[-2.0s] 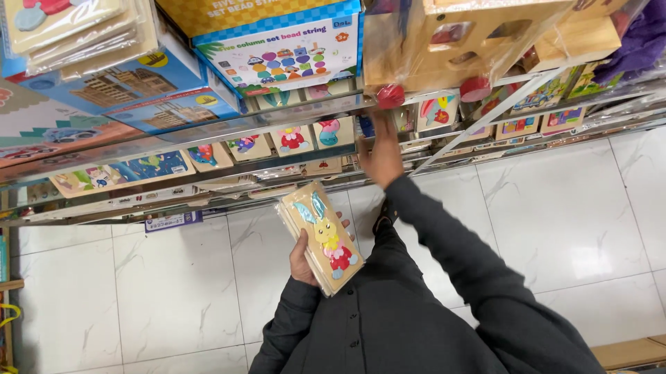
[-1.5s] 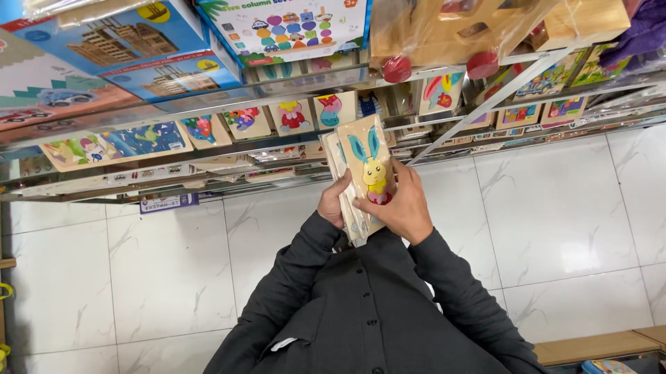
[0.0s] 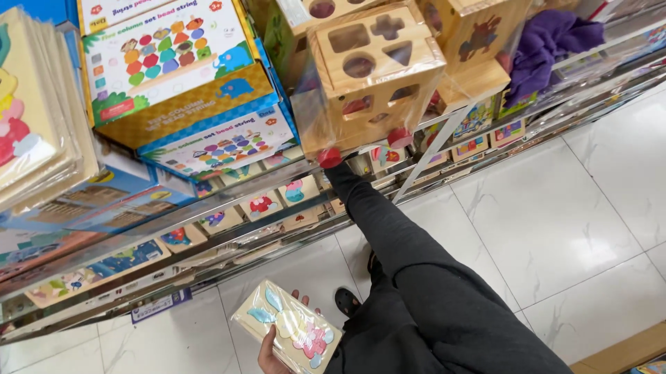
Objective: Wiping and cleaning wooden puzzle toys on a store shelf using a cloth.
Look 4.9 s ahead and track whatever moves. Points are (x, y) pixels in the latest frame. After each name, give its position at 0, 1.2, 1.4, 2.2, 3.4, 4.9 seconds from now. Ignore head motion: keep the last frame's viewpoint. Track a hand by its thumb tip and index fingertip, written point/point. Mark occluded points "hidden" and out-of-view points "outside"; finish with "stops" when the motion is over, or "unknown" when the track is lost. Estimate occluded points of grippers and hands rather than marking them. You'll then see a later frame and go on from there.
small stack of wooden rabbit puzzles: (288, 329) (312, 327) (312, 330) (307, 325) (317, 242) (347, 214)
left hand: (272, 324)/(277, 297) (296, 330)/(314, 294) (295, 335)/(313, 299) (294, 327)/(308, 306) (314, 236)/(316, 228) (340, 213)/(338, 210)
right hand: (342, 114)/(357, 99) (325, 168)/(338, 152) (328, 160)/(336, 143) (329, 162)/(335, 148) (367, 160)/(372, 156) (375, 177)/(369, 173)

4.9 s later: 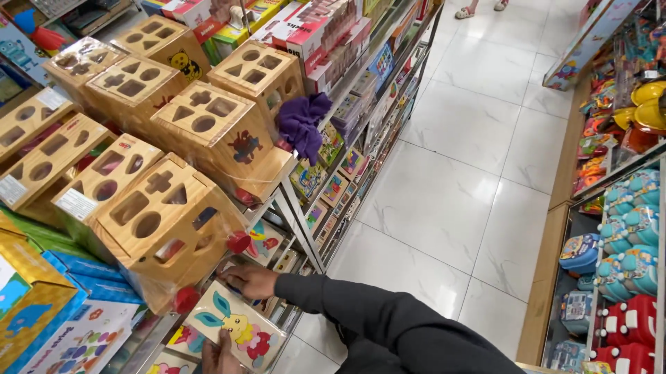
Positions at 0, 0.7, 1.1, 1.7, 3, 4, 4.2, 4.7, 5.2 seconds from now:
small stack of wooden rabbit puzzles: (235, 326) (220, 294) hidden hidden hidden hidden hidden hidden hidden
left hand: (227, 331)/(225, 329) outside outside outside outside unknown
right hand: (228, 281)/(225, 280) (232, 283)/(228, 279) (206, 295)/(210, 276) (200, 301)/(209, 281) (204, 302)/(203, 278) (200, 299)/(197, 280) (211, 301)/(201, 285) (224, 301)/(205, 288) (227, 305)/(212, 292)

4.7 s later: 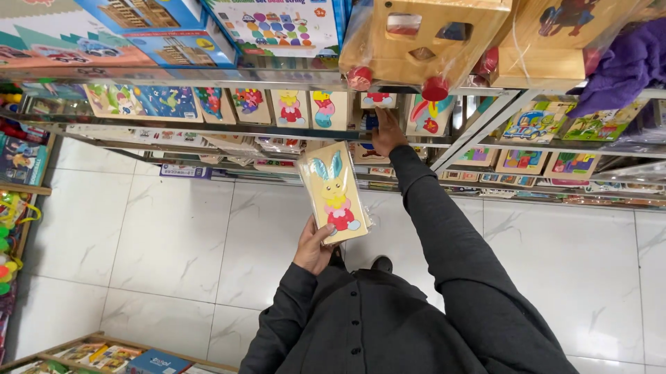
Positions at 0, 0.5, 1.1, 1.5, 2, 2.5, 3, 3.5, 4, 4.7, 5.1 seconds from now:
thick stack of wooden rabbit puzzles: (333, 193) (338, 200) (321, 193) (287, 193) (281, 180) (295, 184) (307, 192) (311, 194) (318, 191) (316, 188) (317, 184)
wooden rabbit puzzle: hidden hidden (364, 165) (380, 108) hidden hidden hidden hidden hidden (367, 95) (366, 97)
left hand: (331, 226)/(328, 208) (343, 236)/(328, 208) (332, 220)/(321, 202) (296, 221)/(288, 204) (282, 209)/(278, 191) (294, 215)/(292, 197) (304, 220)/(303, 205) (306, 224)/(306, 209) (310, 218)/(311, 204) (309, 216)/(311, 200) (313, 213)/(313, 197)
right hand: (374, 128)/(378, 105) (374, 133)/(378, 114) (376, 176)/(377, 176) (395, 103)/(400, 103) (369, 115)/(382, 112) (361, 114)/(370, 107) (355, 119)/(363, 99) (350, 123)/(361, 100) (353, 127)/(364, 105) (354, 128)/(364, 111) (356, 131)/(364, 115)

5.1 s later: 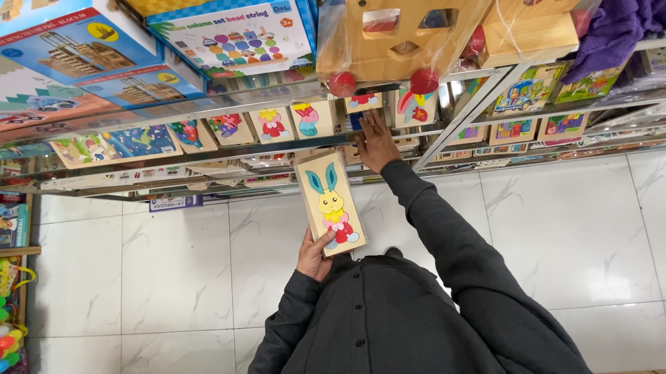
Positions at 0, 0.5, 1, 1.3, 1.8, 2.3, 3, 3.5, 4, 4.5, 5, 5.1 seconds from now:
thick stack of wooden rabbit puzzles: (330, 203) (313, 179) (304, 203) (296, 215) (303, 219) (314, 213) (321, 215) (323, 216) (324, 219) (323, 213) (313, 208) (311, 199)
wooden rabbit puzzle: hidden (344, 181) (370, 115) hidden hidden hidden (360, 113) (360, 115) (358, 110) (356, 109) (363, 121) (363, 121)
left hand: (332, 232)/(327, 215) (333, 210)/(324, 194) (315, 226)/(305, 212) (308, 241)/(299, 227) (310, 244)/(303, 231) (320, 238)/(313, 223) (325, 243)/(318, 226) (326, 243)/(319, 227) (323, 246)/(320, 231) (310, 237)/(317, 225) (322, 230)/(318, 215) (327, 228)/(321, 212)
right hand: (358, 138)/(362, 121) (356, 186)/(362, 181) (391, 100)/(391, 97) (367, 107)/(376, 98) (353, 133)/(359, 109) (351, 135)/(351, 109) (346, 143)/(347, 116) (342, 141)/(346, 117) (345, 143)/(347, 120) (344, 143)/(349, 122) (340, 192)/(346, 189) (346, 205)/(350, 197)

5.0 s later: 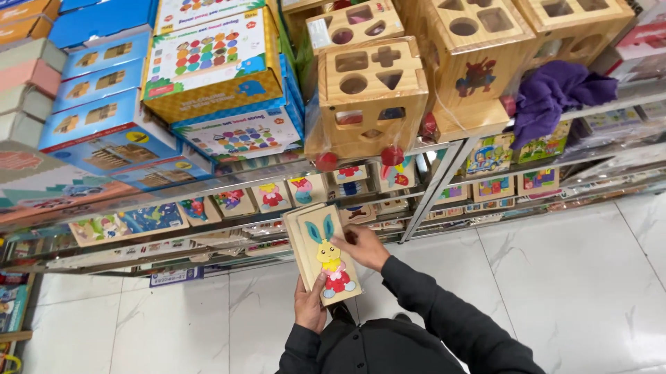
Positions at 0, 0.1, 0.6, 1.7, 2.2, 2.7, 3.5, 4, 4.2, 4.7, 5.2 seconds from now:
thick stack of wooden rabbit puzzles: (312, 255) (310, 246) (286, 254) (297, 258) (300, 228) (309, 240) (297, 254) (303, 254) (307, 253) (293, 221) (297, 206)
wooden rabbit puzzle: (330, 253) (338, 253) (353, 182) (343, 170) (344, 166) hidden hidden hidden hidden hidden hidden
wooden rabbit puzzle: hidden hidden hidden hidden (329, 230) (356, 177) (343, 172) (347, 168) (347, 167) hidden hidden
wooden rabbit puzzle: hidden hidden hidden hidden hidden hidden hidden hidden hidden (313, 218) (334, 194)
left hand: (322, 274)/(318, 262) (326, 272)/(320, 258) (294, 275)/(293, 265) (288, 282)/(296, 273) (319, 252)/(314, 240) (309, 260)/(307, 251) (294, 277)/(292, 267) (299, 277)/(299, 268) (297, 276)/(301, 265) (307, 245)/(300, 233) (304, 227)/(300, 221)
right hand: (336, 238)/(342, 236) (342, 249)/(345, 242) (361, 166)/(372, 165) (331, 187)/(337, 163) (341, 224)/(344, 221) (366, 163)/(369, 161) (332, 188)/(338, 167) (333, 180)/(340, 163) (335, 179)/(340, 161) (332, 179)/(341, 165) (340, 183)/(341, 173)

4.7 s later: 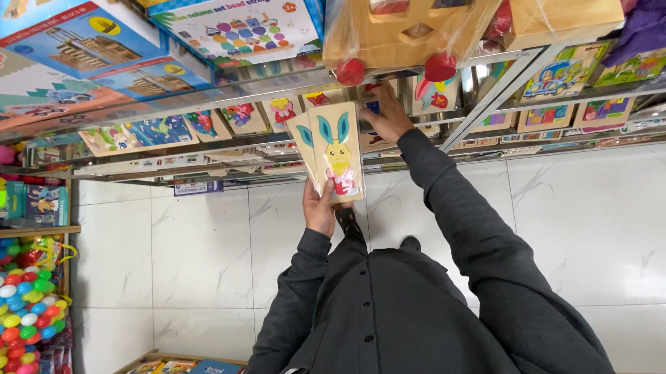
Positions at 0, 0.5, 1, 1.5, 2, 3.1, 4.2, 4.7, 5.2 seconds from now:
thick stack of wooden rabbit puzzles: (315, 154) (320, 136) (303, 195) (302, 201) (315, 194) (378, 98) stops
wooden rabbit puzzle: (337, 152) (363, 124) (368, 102) hidden hidden hidden hidden hidden hidden
wooden airplane puzzle: (434, 95) (434, 95) (434, 95) (434, 95) (434, 95) (434, 95) (428, 84) (393, 202) (417, 189)
left hand: (330, 182)/(322, 167) (327, 161)/(323, 154) (305, 216)/(306, 211) (304, 224)/(305, 218) (314, 217)/(316, 209) (366, 105)/(352, 95) (385, 189)/(374, 178) (387, 202)/(391, 190) (376, 173)/(419, 175)
right hand: (362, 105)/(373, 88) (371, 111)/(373, 98) (374, 80)/(376, 68) (358, 91)/(364, 72) (366, 96)/(370, 82) (392, 103)/(397, 84) (402, 105)/(458, 68) (456, 172)/(484, 127) unknown

